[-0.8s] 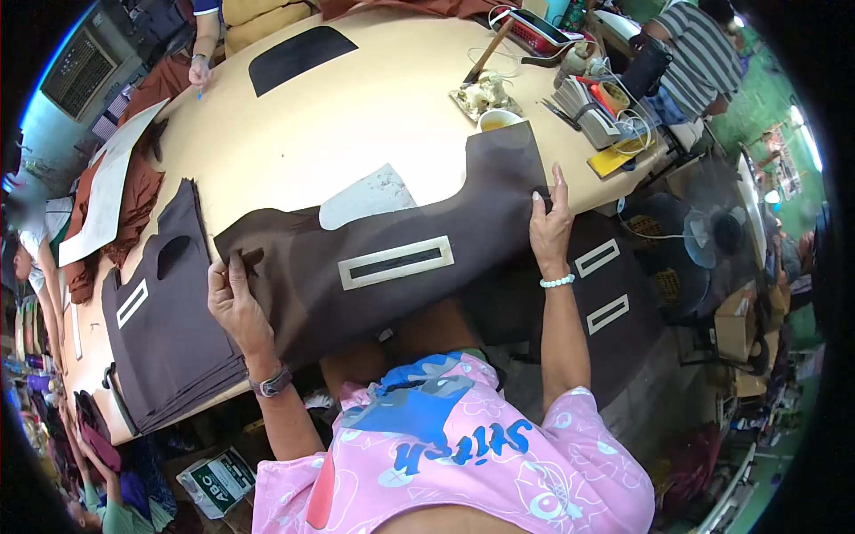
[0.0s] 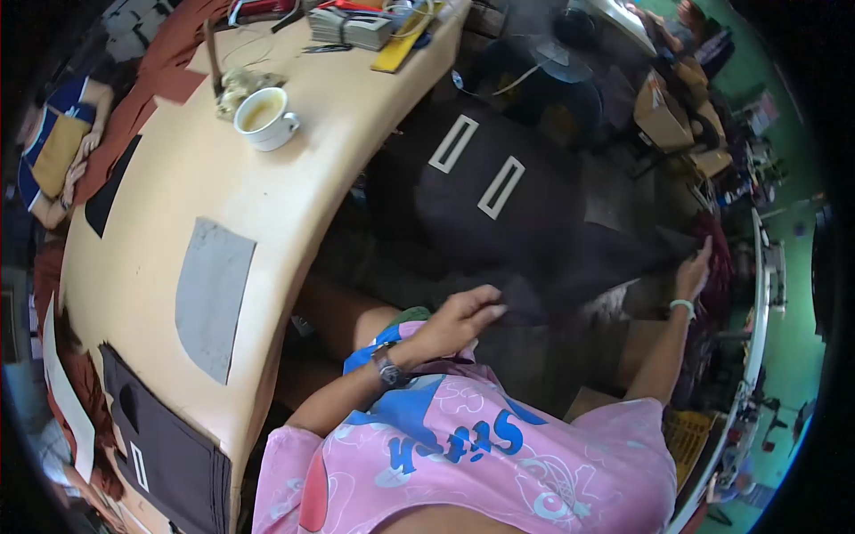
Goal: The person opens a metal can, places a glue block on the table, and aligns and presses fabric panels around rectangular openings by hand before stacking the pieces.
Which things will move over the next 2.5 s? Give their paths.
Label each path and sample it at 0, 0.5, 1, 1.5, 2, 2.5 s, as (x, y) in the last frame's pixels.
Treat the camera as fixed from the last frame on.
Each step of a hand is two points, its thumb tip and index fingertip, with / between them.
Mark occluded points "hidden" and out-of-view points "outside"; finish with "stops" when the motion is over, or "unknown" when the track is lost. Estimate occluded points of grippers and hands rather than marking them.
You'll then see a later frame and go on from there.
dark brown fabric panel with rectangular opening: (594, 270) (568, 251) (537, 230) (510, 266) stops
left hand: (498, 312)/(502, 311) (475, 280)/(477, 277) (450, 281)/(449, 278) (408, 270)/(406, 257) (168, 445)/(157, 443) (109, 385)/(110, 393)
right hand: (694, 256)/(709, 235) (638, 169)/(649, 148) (571, 149)/(577, 129) (449, 114)/(466, 74) (222, 320)/(192, 284) (221, 314)/(194, 279)

